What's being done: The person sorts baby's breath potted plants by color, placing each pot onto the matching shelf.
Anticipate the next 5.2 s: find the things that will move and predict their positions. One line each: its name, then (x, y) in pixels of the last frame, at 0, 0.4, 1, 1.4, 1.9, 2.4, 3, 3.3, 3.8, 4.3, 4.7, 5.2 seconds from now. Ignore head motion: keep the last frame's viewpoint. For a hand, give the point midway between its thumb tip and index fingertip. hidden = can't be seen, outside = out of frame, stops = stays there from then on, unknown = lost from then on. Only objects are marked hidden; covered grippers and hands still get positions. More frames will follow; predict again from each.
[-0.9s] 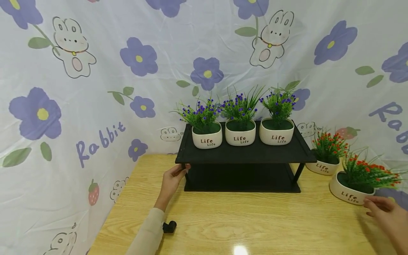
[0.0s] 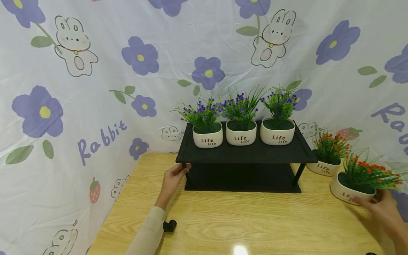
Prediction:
white pot of orange baby's breath: (357, 185) (355, 186) (356, 187) (356, 188) (345, 187) (327, 185) (304, 184) (289, 184) (260, 185) (239, 188) (227, 190) (220, 187)
right hand: (351, 179) (345, 183) (350, 183) (347, 179) (338, 180) (321, 180) (301, 193) (286, 191) (253, 189) (230, 189) (218, 191) (213, 190)

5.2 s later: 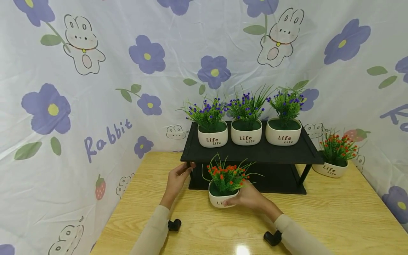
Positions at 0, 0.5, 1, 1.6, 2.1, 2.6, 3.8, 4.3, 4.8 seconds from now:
white pot of orange baby's breath: (224, 187) (225, 182) (223, 179) (221, 173) (219, 169) stops
right hand: (217, 189) (217, 184) (215, 178) (216, 167) (215, 162) (212, 161) (220, 162) (238, 157) (253, 162)

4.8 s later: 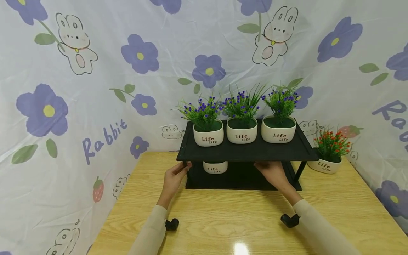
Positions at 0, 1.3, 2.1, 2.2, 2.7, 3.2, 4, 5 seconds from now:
white pot of orange baby's breath: (328, 154) (328, 154) (328, 154) (328, 154) (329, 155) (330, 158) (331, 160) (339, 162)
right hand: (249, 160) (320, 166) (332, 157) (331, 156) (324, 156) (326, 159) (327, 160) (333, 159)

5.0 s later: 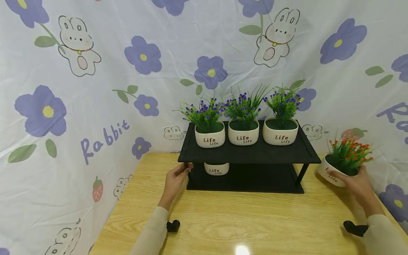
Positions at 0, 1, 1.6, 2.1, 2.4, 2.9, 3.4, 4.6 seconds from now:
white pot of orange baby's breath: (342, 165) (348, 166) (341, 172) (328, 177) (320, 178) (300, 185) (285, 191) (272, 187)
right hand: (336, 162) (338, 160) (333, 166) (317, 173) (309, 175) (289, 182) (274, 193) (262, 186)

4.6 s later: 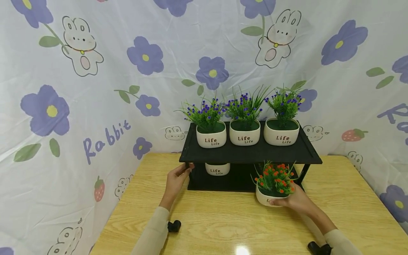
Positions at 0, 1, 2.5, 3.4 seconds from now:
white pot of orange baby's breath: (273, 187) (266, 177) (263, 170) (263, 169)
right hand: (263, 186) (258, 174) (254, 165) (257, 161)

